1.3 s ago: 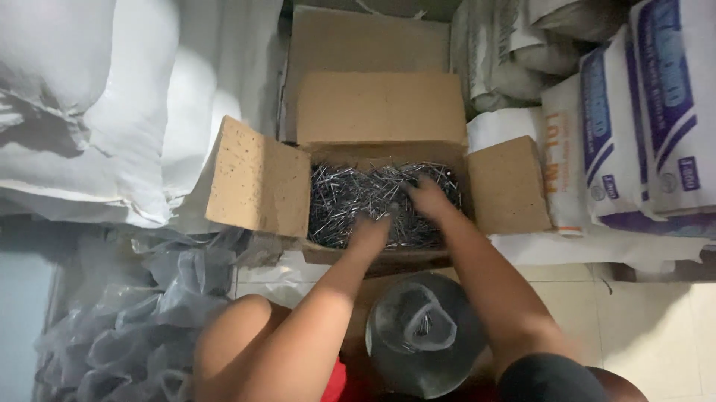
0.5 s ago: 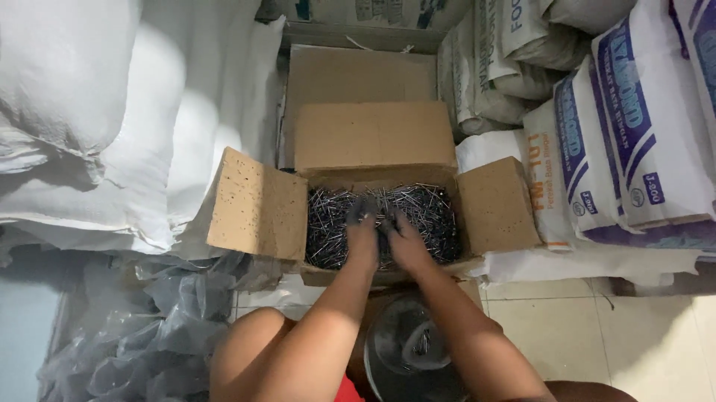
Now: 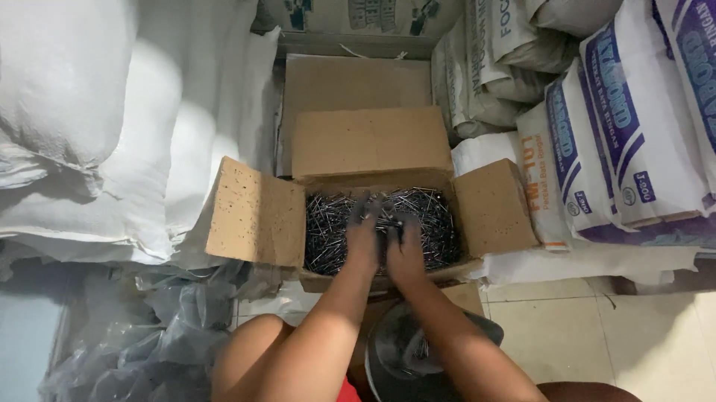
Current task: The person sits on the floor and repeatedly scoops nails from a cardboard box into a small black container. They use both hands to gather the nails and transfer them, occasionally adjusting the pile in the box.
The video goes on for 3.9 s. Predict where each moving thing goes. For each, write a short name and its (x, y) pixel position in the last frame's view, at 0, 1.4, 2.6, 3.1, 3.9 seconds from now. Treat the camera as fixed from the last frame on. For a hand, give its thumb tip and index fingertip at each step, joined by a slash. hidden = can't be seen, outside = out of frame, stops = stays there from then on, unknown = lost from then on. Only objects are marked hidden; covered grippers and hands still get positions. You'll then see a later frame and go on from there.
handful of metal nails: (383, 224) (383, 228) (373, 231) (373, 212) (381, 236)
left hand: (380, 197)/(364, 194) (373, 210)/(374, 209) (332, 196)/(341, 202) (360, 202)/(367, 200) (367, 210)/(379, 217)
right hand: (394, 228)/(393, 215) (394, 225)/(401, 219) (388, 236)/(390, 218) (382, 220)/(379, 208) (380, 252)/(375, 230)

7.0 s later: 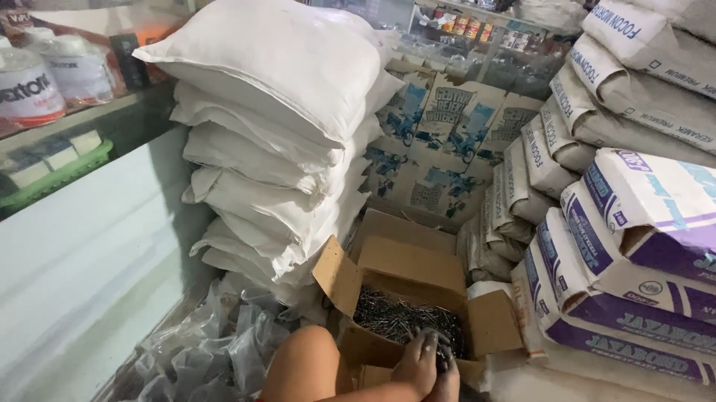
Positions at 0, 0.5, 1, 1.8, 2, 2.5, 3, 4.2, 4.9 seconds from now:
handful of metal nails: (441, 355) (424, 348) (406, 375) (411, 384) (421, 374) (401, 348) (411, 361) (400, 346) (414, 378)
left hand: (431, 338)/(444, 343) (409, 309)/(418, 336) (395, 331)/(409, 348) (402, 326)/(423, 364) (407, 320)/(418, 350) (400, 309)/(401, 325) (408, 331)/(413, 340) (402, 341)/(398, 359) (422, 379)/(417, 384)

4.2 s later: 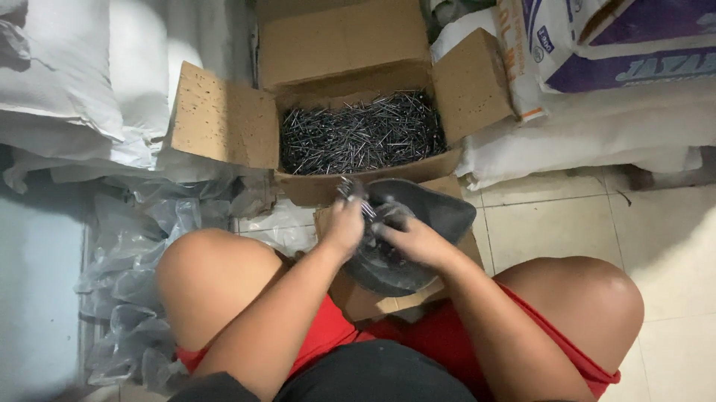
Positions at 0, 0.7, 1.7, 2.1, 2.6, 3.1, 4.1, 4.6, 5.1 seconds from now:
handful of metal nails: (359, 201) (386, 229) (366, 208) (378, 217) (385, 222) (383, 226) (380, 224) (377, 214) (391, 235)
left hand: (360, 194)/(367, 210) (396, 225)/(395, 228) (370, 201)/(365, 204) (396, 216)/(393, 205) (407, 227)/(398, 224) (402, 215)/(394, 225) (396, 223)/(391, 218) (378, 201)/(374, 202) (410, 250)/(410, 231)
right hand: (378, 229)/(377, 235) (376, 258)/(387, 201) (426, 187)/(429, 179) (420, 190)/(425, 181) (408, 208)/(409, 201) (416, 206)/(408, 201) (424, 196)/(426, 185) (398, 235)/(398, 228) (401, 217)/(403, 207)

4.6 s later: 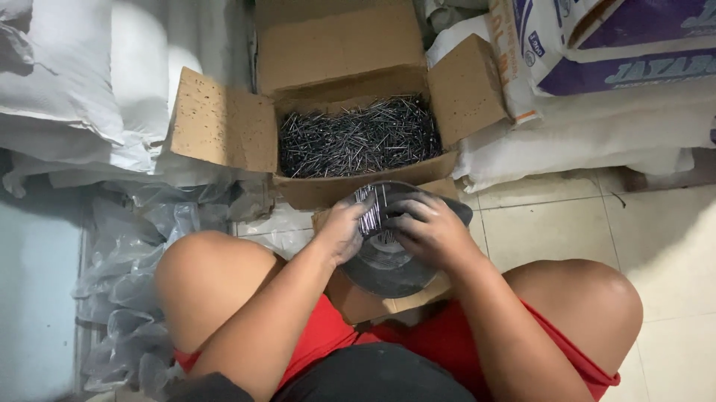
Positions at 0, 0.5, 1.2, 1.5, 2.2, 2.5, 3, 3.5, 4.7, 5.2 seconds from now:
handful of metal nails: (371, 210) (386, 230) (385, 231) (378, 220) (388, 234) (391, 240) (399, 234) (382, 215) (394, 235) (396, 236)
left hand: (373, 197)/(369, 199) (404, 245)/(405, 227) (406, 241)/(410, 227) (391, 225)/(393, 211) (397, 244)/(400, 233) (408, 259)/(405, 249) (407, 258)/(404, 248) (386, 223)/(386, 226) (402, 245)/(408, 237) (403, 240)/(410, 235)
right hand: (393, 230)/(392, 223) (395, 212)/(397, 203) (410, 204)/(411, 197) (428, 197)/(430, 188) (402, 215)/(401, 205) (404, 232)/(402, 220) (422, 223)/(415, 204) (425, 215)/(420, 199) (410, 226)/(410, 216) (415, 213)/(417, 204)

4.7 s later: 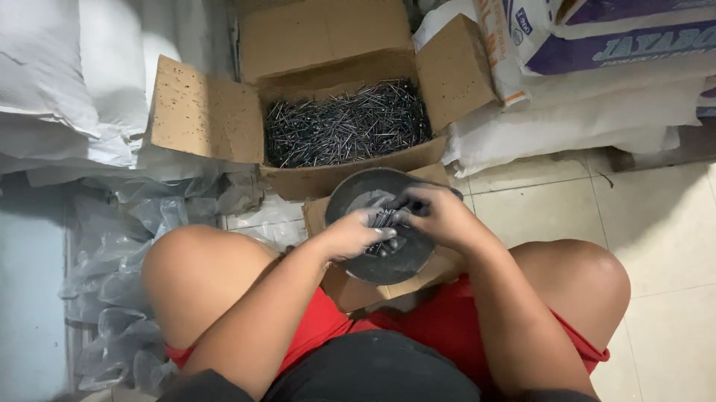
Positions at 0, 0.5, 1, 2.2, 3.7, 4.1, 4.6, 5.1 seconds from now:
handful of metal nails: (384, 227) (385, 227) (371, 205) (378, 234) (384, 226) (374, 218) (367, 209) (376, 222)
left hand: (392, 236)/(397, 228) (393, 231)/(399, 226) (379, 200)/(379, 197) (364, 171)/(408, 205) (389, 233)/(394, 216) (372, 220)/(382, 209) (359, 183)/(378, 188) (366, 186)/(387, 197)
right hand: (399, 217)/(399, 207) (404, 203)/(406, 195) (401, 222)/(393, 219) (409, 215)/(414, 199) (394, 214)/(397, 196) (405, 194)/(408, 182) (375, 248)/(389, 178) (370, 255)/(375, 192)

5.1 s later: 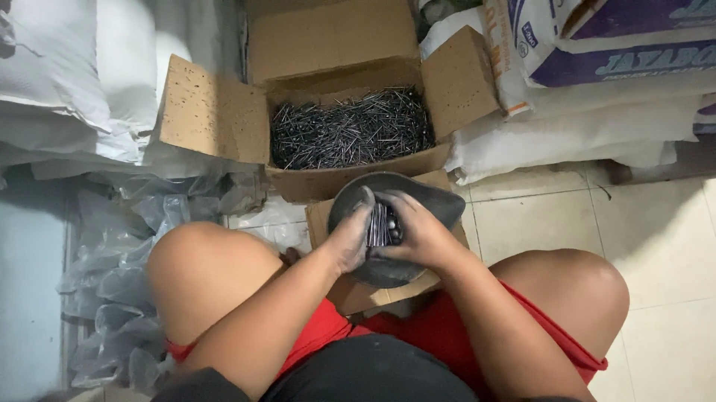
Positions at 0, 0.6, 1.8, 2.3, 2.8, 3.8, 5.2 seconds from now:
handful of metal nails: (380, 224) (369, 208) (361, 200) (367, 201) (373, 202) (361, 196) (361, 194)
left hand: (372, 189)/(392, 200) (386, 204)/(372, 195) (370, 191)/(369, 201) (373, 200)/(367, 203) (375, 209)/(363, 208) (368, 194)/(358, 188) (374, 193)/(369, 200)
right hand: (374, 258)/(381, 195) (401, 195)/(414, 188) (386, 218)/(388, 209) (399, 203)/(402, 193) (394, 230)/(395, 220) (403, 201)/(407, 193) (383, 214)/(385, 210)

